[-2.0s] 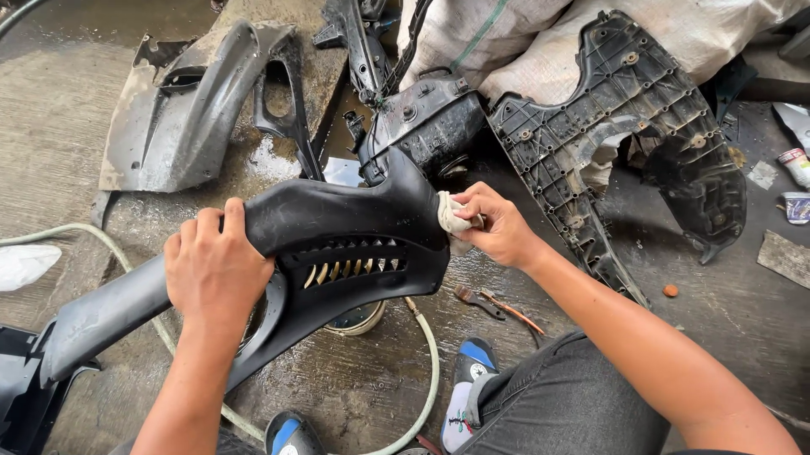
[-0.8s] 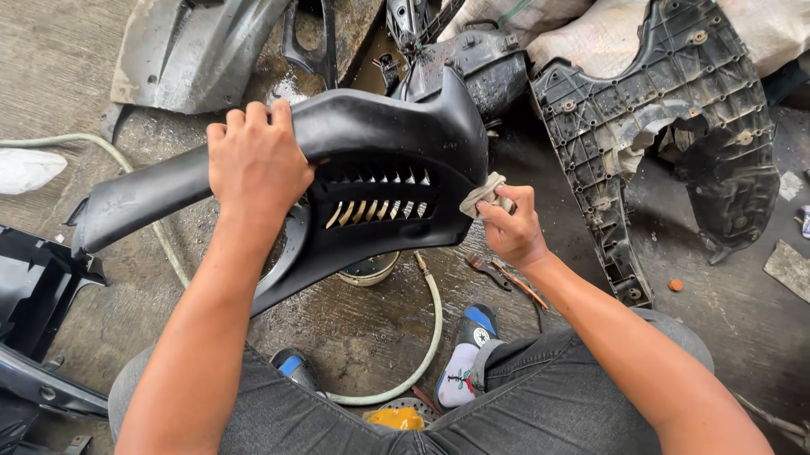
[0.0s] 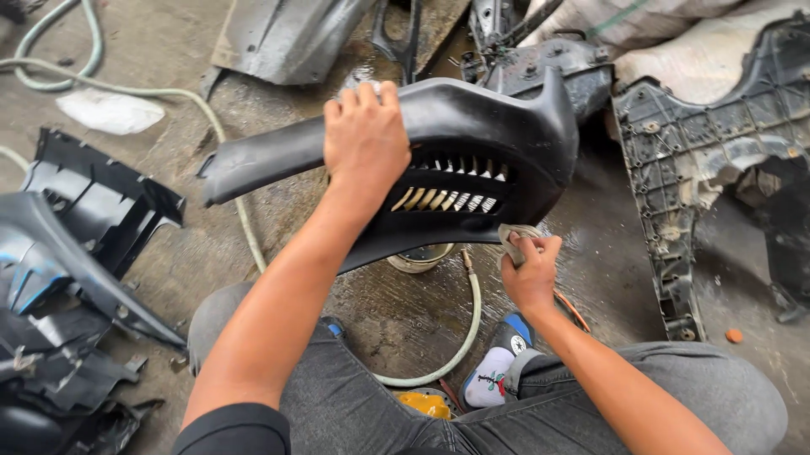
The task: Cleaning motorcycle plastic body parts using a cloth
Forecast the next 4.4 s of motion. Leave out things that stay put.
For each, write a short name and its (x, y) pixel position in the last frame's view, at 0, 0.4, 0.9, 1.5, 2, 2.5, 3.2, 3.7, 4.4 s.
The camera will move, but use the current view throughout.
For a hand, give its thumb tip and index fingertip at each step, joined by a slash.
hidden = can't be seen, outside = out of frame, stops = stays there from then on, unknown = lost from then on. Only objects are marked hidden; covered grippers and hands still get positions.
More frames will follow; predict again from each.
black vented plastic motorcycle panel: (430, 171) (425, 157) (407, 179) (427, 182) (440, 178) (445, 178) (444, 148) (396, 167) (417, 202)
off-white cloth: (516, 240) (423, 249) hidden hidden hidden (423, 217) (598, 231) (465, 219) (412, 274)
left hand: (385, 118)/(377, 89) (383, 84)/(369, 75) (363, 115)/(355, 112) (376, 122)/(372, 121) (393, 120)/(385, 118) (397, 126)/(391, 120) (407, 130)/(407, 91) (402, 190)/(406, 165) (379, 258)/(387, 229)
right hand: (510, 257)/(515, 236) (428, 259)/(422, 239) (385, 245)/(383, 229) (369, 253)/(367, 243) (395, 241)/(392, 229) (414, 231)/(408, 215) (605, 221)/(581, 193) (465, 218)/(458, 206) (423, 284)/(414, 273)

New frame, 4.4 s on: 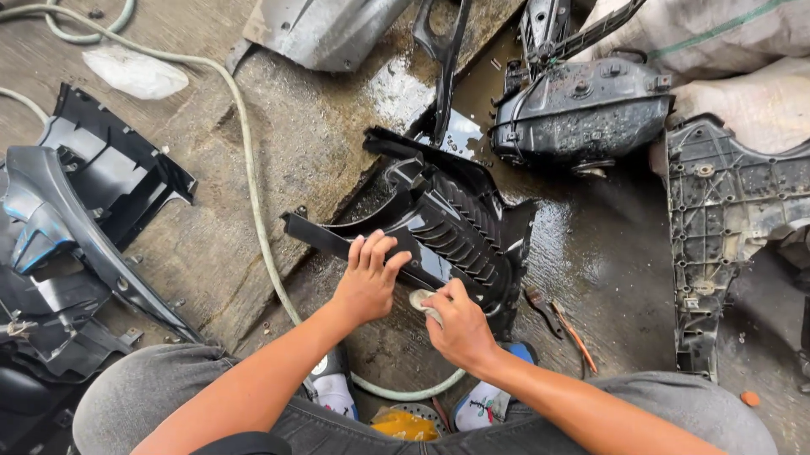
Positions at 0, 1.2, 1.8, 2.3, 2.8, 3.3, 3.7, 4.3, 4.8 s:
black vented plastic motorcycle panel: (440, 225) (448, 222) (440, 246) (434, 238) (425, 240) (429, 241) (434, 243) (426, 244) (426, 245)
off-white cloth: (424, 303) (400, 336) (397, 371) (435, 376) (489, 385) (503, 280) (473, 241) (422, 203) (427, 192)
left hand: (391, 279)/(404, 251) (363, 256)/(360, 235) (354, 237)/(354, 221) (345, 224)/(351, 227) (338, 216)/(341, 220) (335, 208)/(347, 220) (350, 204)/(354, 218) (340, 209)/(353, 224) (409, 309)/(410, 232)
right hand: (434, 316)/(426, 303) (413, 348)/(402, 335) (421, 374)/(408, 369) (449, 374)/(439, 367) (481, 374)/(473, 371) (506, 296)/(490, 264) (474, 247)/(475, 221) (430, 227)/(424, 191) (433, 202)/(422, 178)

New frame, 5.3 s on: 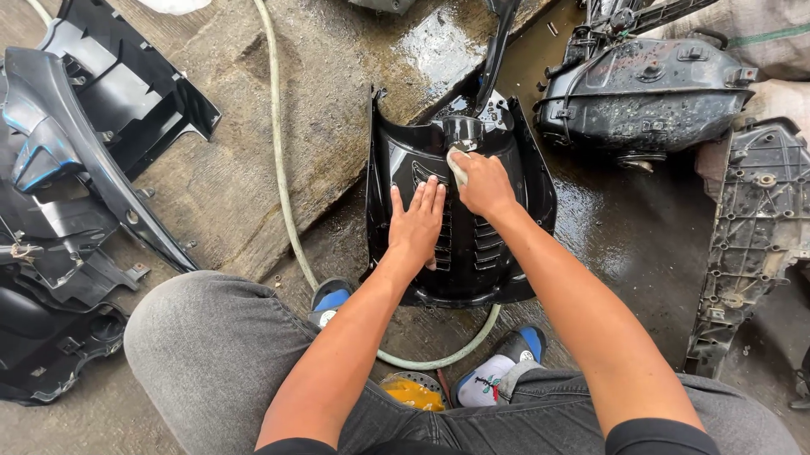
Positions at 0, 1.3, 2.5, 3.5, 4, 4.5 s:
off-white cloth: (456, 166) (460, 172) (459, 210) (459, 235) (456, 251) (454, 295)
right hand: (464, 186)/(451, 155) (466, 186)/(453, 161) (469, 229)/(455, 205) (470, 256)/(455, 229) (467, 274)/(455, 245) (467, 310)/(451, 292)

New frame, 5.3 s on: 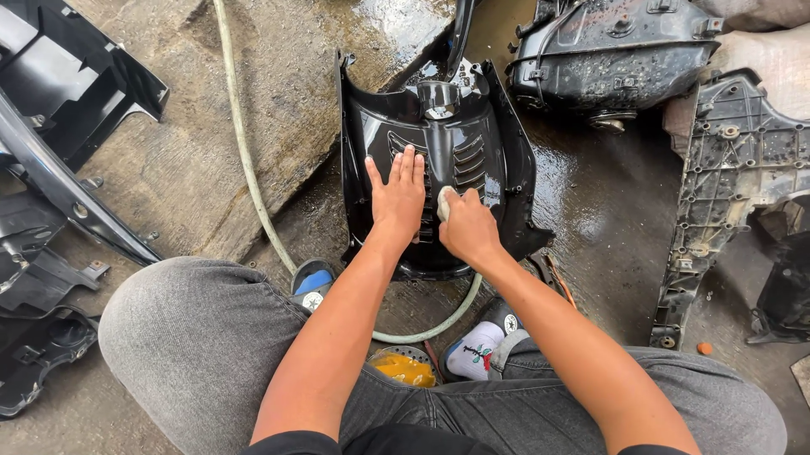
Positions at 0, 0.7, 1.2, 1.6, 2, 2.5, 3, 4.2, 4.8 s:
off-white cloth: (445, 202) (465, 234) (486, 118) (483, 126) (470, 132) (465, 136) (488, 126) (409, 142) (432, 144)
right hand: (447, 225)/(449, 196) (471, 234)/(454, 217) (494, 131)/(484, 113) (488, 137)/(478, 120) (478, 140)/(466, 129) (474, 141)/(455, 131) (501, 138)/(482, 121) (428, 149)/(409, 142) (453, 147)/(431, 140)

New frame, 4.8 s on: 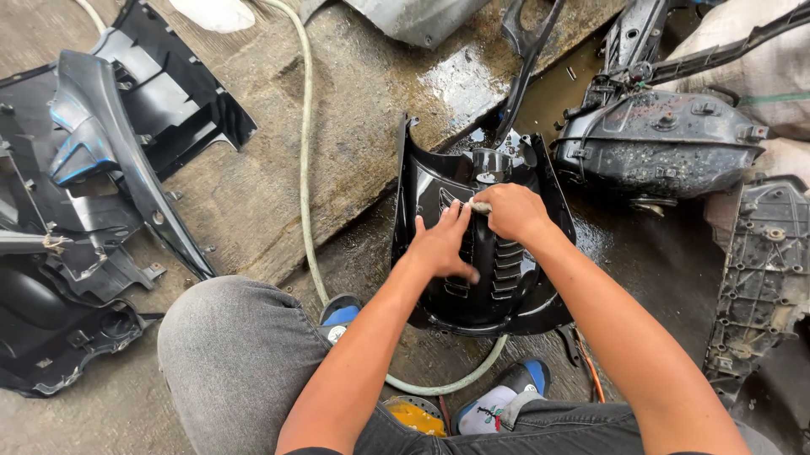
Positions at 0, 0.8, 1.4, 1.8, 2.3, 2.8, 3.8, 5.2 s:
off-white cloth: (480, 206) (419, 171) (424, 231) (419, 184) (436, 212) (439, 247) (452, 260) (416, 271)
left hand: (473, 284)/(466, 207) (410, 189)/(407, 198) (404, 190)/(405, 199) (406, 188)/(409, 201) (407, 190)/(408, 202) (407, 191)/(408, 203) (411, 191)/(411, 203) (409, 184)/(409, 201)
right hand: (500, 212)/(479, 202) (428, 170)/(417, 164) (433, 233)/(420, 231) (431, 190)/(415, 178) (431, 236)/(416, 229) (431, 275)/(419, 269) (443, 289)/(429, 281) (419, 277)/(413, 257)

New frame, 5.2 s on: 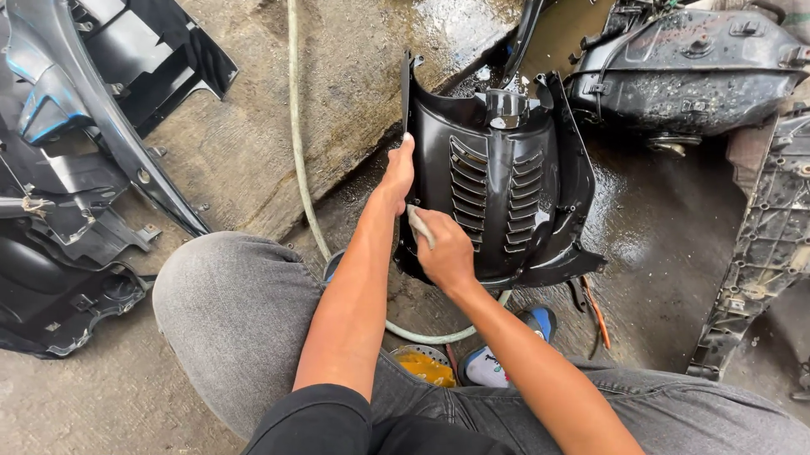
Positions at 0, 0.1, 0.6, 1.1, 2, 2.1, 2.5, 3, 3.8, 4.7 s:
off-white cloth: (419, 225) (412, 227) (407, 236) (419, 233) (411, 254) (413, 260) (412, 254) (428, 268) (429, 253) (409, 212)
right hand: (423, 232)/(416, 211) (417, 234)/(408, 212) (415, 254)/(402, 232) (423, 232)/(415, 224) (416, 266)/(398, 251) (416, 270)/(398, 258) (414, 266)/(396, 255) (439, 267)/(423, 268) (427, 257)/(415, 248) (408, 218)/(419, 207)

